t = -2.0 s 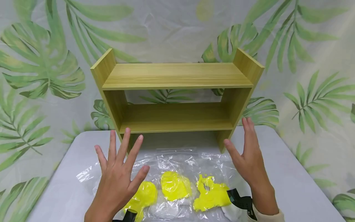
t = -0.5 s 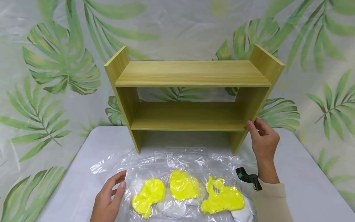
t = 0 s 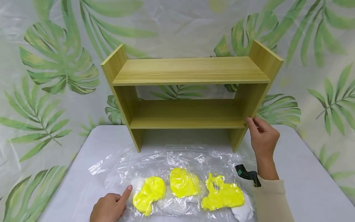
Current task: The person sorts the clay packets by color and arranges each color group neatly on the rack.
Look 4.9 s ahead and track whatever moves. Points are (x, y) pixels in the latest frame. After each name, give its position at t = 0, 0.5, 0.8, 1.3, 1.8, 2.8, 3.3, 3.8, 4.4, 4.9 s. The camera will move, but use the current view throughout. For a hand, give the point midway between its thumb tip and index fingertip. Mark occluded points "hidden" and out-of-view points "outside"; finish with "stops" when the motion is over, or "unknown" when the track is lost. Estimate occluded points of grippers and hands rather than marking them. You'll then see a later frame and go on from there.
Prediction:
clear bag of yellow clay, lobed lump: (149, 194) (154, 191) (153, 191) (152, 190) (150, 187) (139, 180) (131, 176) (137, 171) (144, 139) (139, 94)
left hand: (131, 196) (146, 187) (149, 187) (148, 187) (144, 184) (133, 184) (123, 176) (127, 168) (126, 138) (124, 94)

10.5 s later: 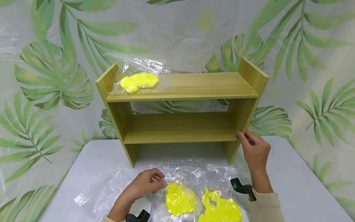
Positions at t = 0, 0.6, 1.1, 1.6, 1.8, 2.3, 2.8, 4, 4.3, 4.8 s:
clear bag of yellow clay, rounded lump: (180, 199) (181, 199) (182, 199) (179, 198) (178, 197) (176, 194) (171, 188) (166, 182) (166, 183) (166, 185)
left hand: (168, 180) (171, 186) (172, 188) (171, 184) (168, 180) (172, 182) (166, 175) (160, 167) stops

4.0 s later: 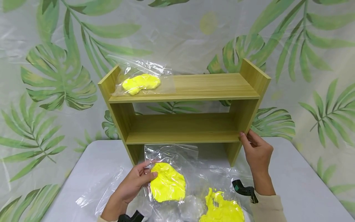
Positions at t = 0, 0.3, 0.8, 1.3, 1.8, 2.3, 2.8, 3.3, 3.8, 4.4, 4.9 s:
clear bag of yellow clay, rounded lump: (168, 183) (168, 184) (167, 185) (168, 184) (167, 173) (166, 157) (165, 127) (175, 96) (182, 64) (180, 65) (180, 74)
left hand: (162, 167) (163, 168) (162, 169) (161, 165) (158, 155) (156, 138) (152, 104) (164, 73) (171, 43) (174, 52) (171, 64)

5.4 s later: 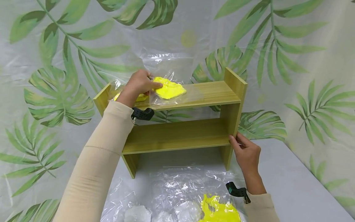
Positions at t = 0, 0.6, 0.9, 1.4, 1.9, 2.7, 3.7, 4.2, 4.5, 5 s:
clear bag of yellow clay, ragged lump: (218, 212) (218, 212) (218, 212) (218, 212) (218, 212) (218, 212) (218, 212) (218, 212) (214, 212) (201, 198)
left hand: (160, 86) (157, 80) (153, 76) (156, 72) (162, 93) (178, 154) (185, 192) (193, 200) (192, 195) (182, 181)

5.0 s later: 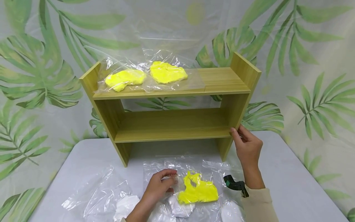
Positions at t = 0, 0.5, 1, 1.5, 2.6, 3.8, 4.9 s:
clear bag of yellow clay, ragged lump: (197, 191) (197, 189) (199, 190) (200, 189) (193, 188) (191, 189) (190, 185)
left hand: (179, 174) (174, 172) (183, 180) (189, 184) (184, 184) (184, 181) (182, 176)

